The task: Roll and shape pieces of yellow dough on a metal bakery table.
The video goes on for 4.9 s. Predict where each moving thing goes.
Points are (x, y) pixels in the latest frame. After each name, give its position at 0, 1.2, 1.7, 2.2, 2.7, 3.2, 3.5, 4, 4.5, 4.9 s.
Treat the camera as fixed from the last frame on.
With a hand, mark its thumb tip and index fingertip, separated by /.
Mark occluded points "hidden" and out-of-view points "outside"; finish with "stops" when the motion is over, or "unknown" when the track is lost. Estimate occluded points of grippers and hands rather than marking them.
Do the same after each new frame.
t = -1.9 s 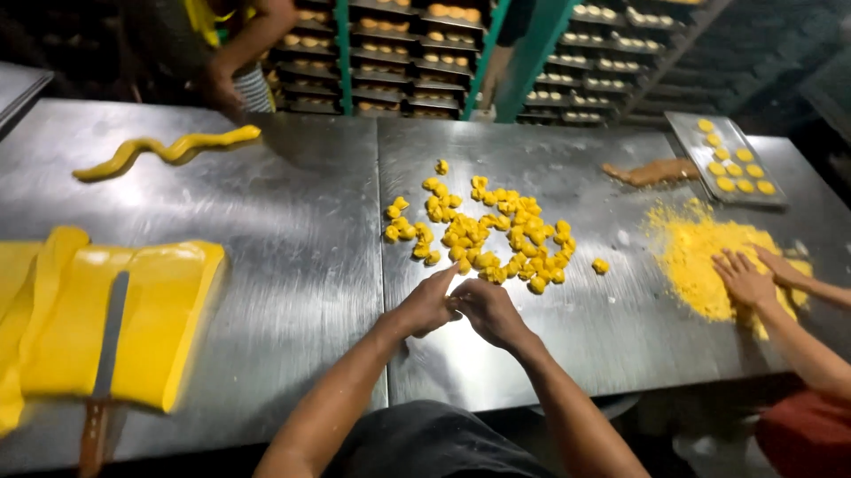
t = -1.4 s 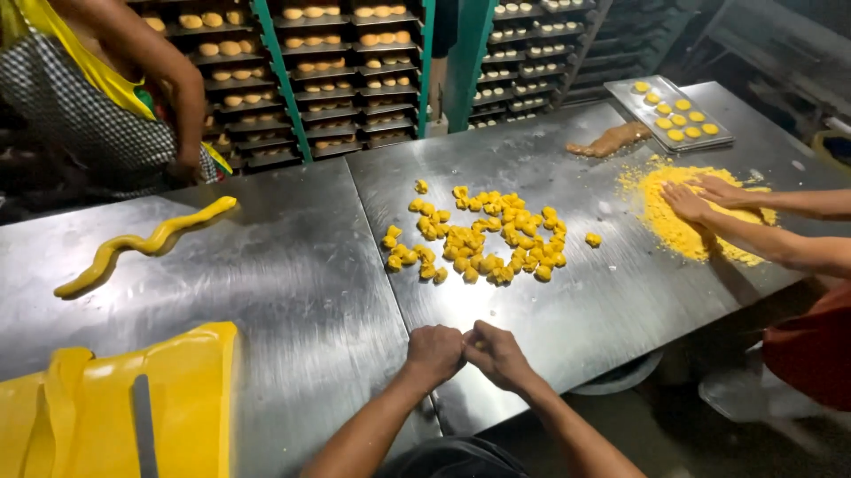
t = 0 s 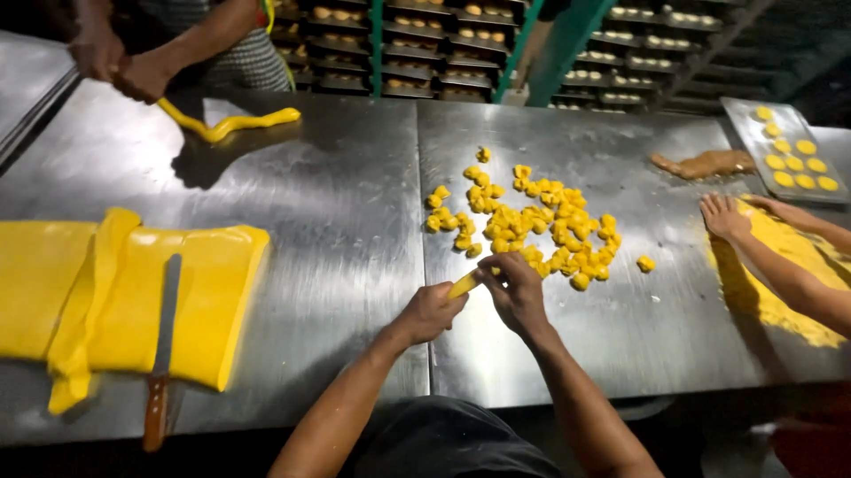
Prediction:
short piece of yellow dough: (461, 285) (462, 266) (433, 285) (470, 286) (483, 289) (485, 290) (486, 290) (488, 291) (504, 361) (442, 332)
left hand: (465, 301)/(458, 304) (460, 277)/(458, 273) (478, 285)/(474, 290) (478, 289)/(480, 255) (487, 297)/(477, 299) (510, 288)/(505, 296) (453, 288)/(448, 266) (492, 301)/(481, 301) (468, 299)/(465, 298) (460, 333)/(454, 337)
right hand: (479, 273)/(484, 265) (476, 260)/(484, 250) (492, 267)/(489, 279) (479, 286)/(488, 273) (500, 284)/(502, 274) (524, 273)/(520, 281) (470, 318)/(473, 309) (497, 284)/(500, 275) (496, 348)/(498, 362) (471, 345)/(463, 311)

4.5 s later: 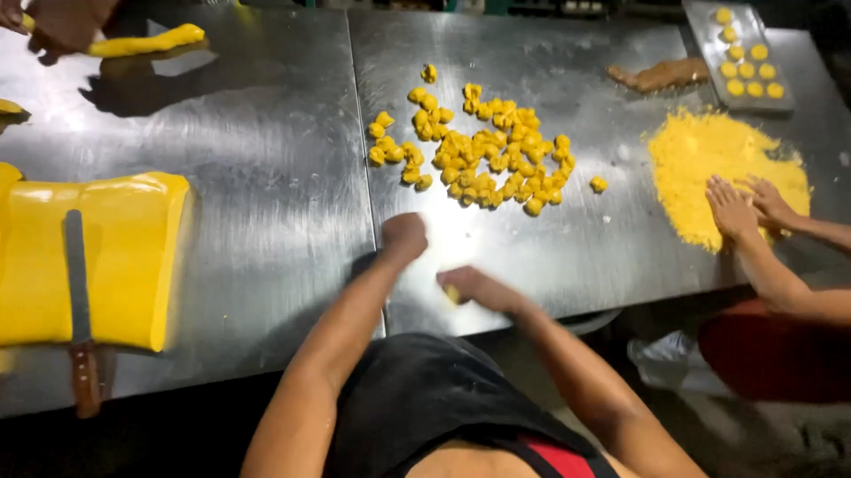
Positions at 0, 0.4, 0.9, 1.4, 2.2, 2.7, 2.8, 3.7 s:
long strip of yellow dough: outside outside outside outside (58, 264) outside (8, 149) (147, 247)
short piece of yellow dough: (452, 292) (389, 269) hidden hidden hidden hidden hidden hidden
left hand: (417, 235)/(415, 234) (407, 269)/(403, 274) (166, 363)/(142, 365) (29, 409)/outside (61, 352)/(27, 363) outside outside (255, 287)/(228, 232)
right hand: (444, 280)/(446, 294) (419, 280)/(408, 246) (360, 307)/(341, 305) (196, 280)/(166, 268) (25, 225)/(14, 223) (164, 295)/(160, 291) (219, 295)/(218, 290) (264, 278)/(267, 268)

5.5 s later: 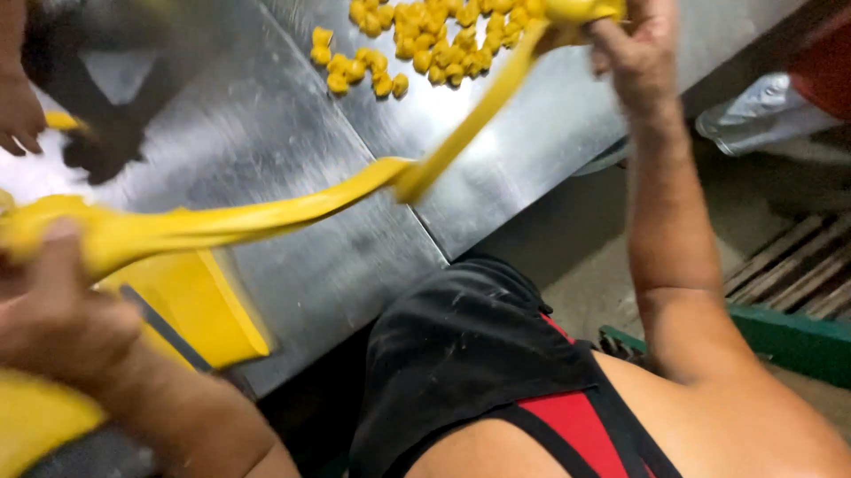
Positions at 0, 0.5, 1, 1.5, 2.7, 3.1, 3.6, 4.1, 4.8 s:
long strip of yellow dough: (359, 186) (498, 175) (484, 165) (486, 167) (477, 172) (401, 224) (424, 226) (390, 214) (294, 224)
left hand: (78, 271)/(70, 242) (310, 214)/(274, 205) (386, 277)/(343, 258) (349, 202)/(308, 179) (434, 223)/(415, 219) (460, 210)/(440, 191) (589, 66)/(548, 25) (572, 145)/(563, 133) (459, 134)/(458, 124)
right hand: (585, 21)/outside (412, 194)/(408, 176) (410, 218)/(402, 205) (451, 195)/(445, 174) (633, 35)/(642, 12) (579, 151)/(573, 131) (645, 160)/(643, 136) (574, 133)/(570, 125) (462, 113)/(451, 92)

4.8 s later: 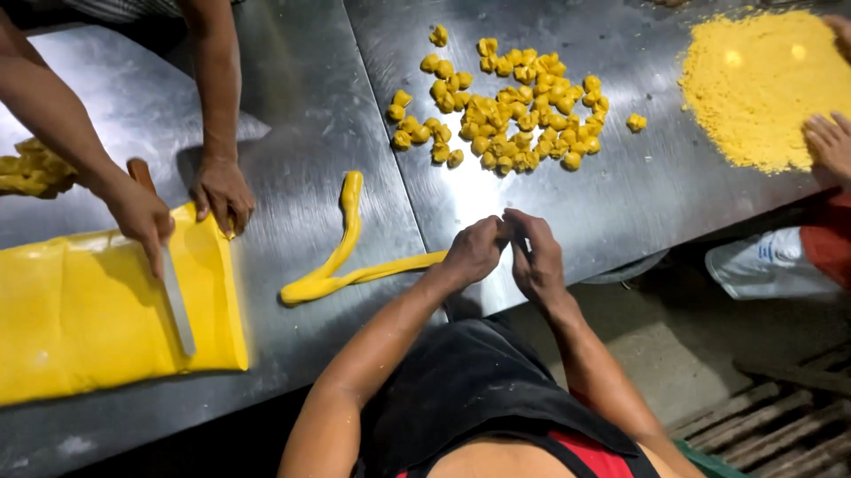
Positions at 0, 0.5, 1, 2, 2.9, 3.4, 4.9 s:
long strip of yellow dough: (339, 280) (345, 258) (392, 263) (339, 277) (311, 270) (350, 294) (316, 285)
left hand: (503, 239)/(503, 230) (527, 178)/(522, 184) (544, 179)/(540, 134) (494, 187)/(494, 146) (481, 207)/(473, 208) (496, 225)/(485, 202) (499, 228)/(487, 219)
right hand: (514, 230)/(509, 211) (539, 166)/(540, 185) (551, 178)/(549, 167) (507, 178)/(521, 143) (496, 204)/(493, 222) (500, 224)/(498, 214) (499, 189)/(493, 187)

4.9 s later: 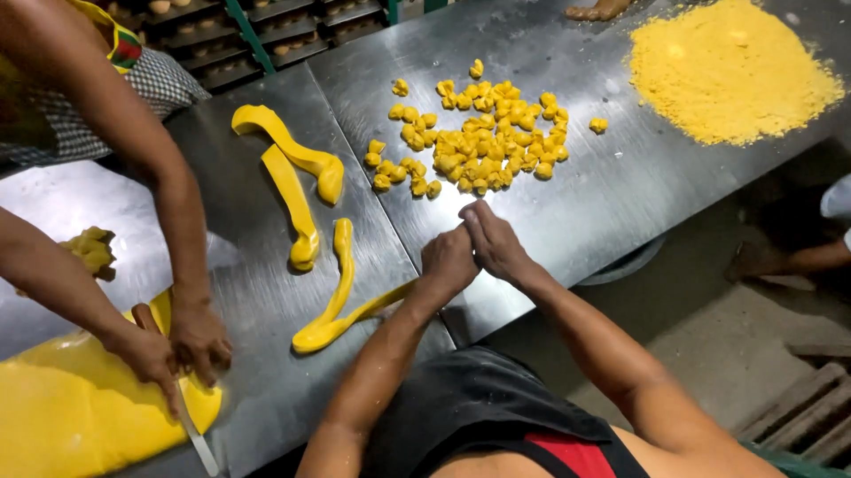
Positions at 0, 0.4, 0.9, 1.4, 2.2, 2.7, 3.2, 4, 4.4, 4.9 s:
long strip of yellow dough: (319, 332) (347, 328) (341, 333) (327, 306) (321, 334) (330, 313) (357, 299) (344, 307) stops
left hand: (480, 252)/(468, 246) (475, 234)/(472, 238) (424, 254)/(408, 227) (443, 246)/(438, 246) (378, 281)/(375, 260) (410, 266)/(403, 265) (466, 220)/(457, 225) (439, 268)/(437, 264) (459, 253)/(458, 254) (405, 264)/(394, 251)
right hand: (468, 216)/(464, 216) (477, 216)/(481, 222) (451, 219)/(445, 189) (436, 232)/(429, 224) (392, 271)/(393, 258) (407, 261)/(403, 246) (462, 203)/(467, 205) (456, 247)/(454, 235) (457, 236)/(454, 222) (456, 260)/(447, 256)

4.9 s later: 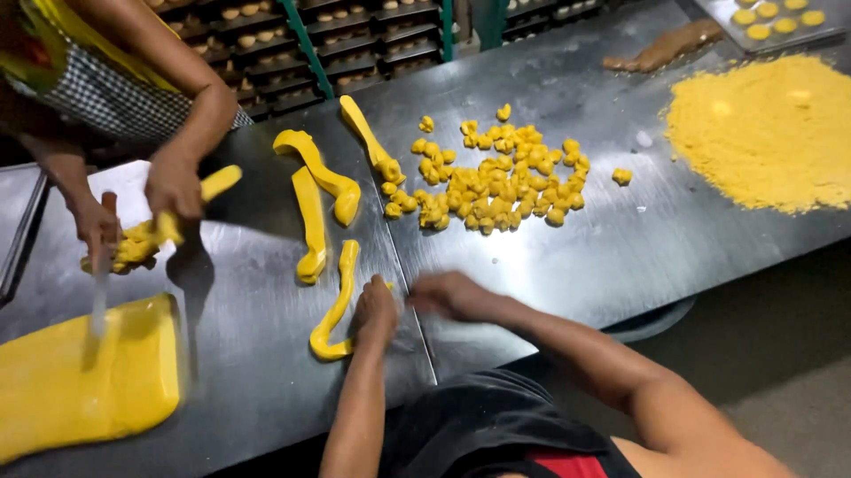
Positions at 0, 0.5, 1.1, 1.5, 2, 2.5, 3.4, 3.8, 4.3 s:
long strip of yellow dough: (323, 332) (314, 337) (339, 282) (319, 319) (353, 287) (361, 298) (329, 276) (321, 282) (361, 262)
left hand: (388, 297)/(380, 282) (415, 302)/(413, 301) (360, 305)/(359, 282) (382, 306)/(376, 305) (425, 272)/(415, 272) (427, 298)/(423, 273) (374, 288)/(374, 253) (410, 269)/(407, 269) (401, 267)/(394, 246)
right hand: (417, 307)/(411, 300) (404, 289)/(404, 283) (365, 287)/(368, 267) (389, 284)/(389, 276) (423, 270)/(428, 281) (436, 286)/(435, 279) (368, 283)/(366, 262) (388, 255)/(392, 247) (411, 271)/(398, 252)

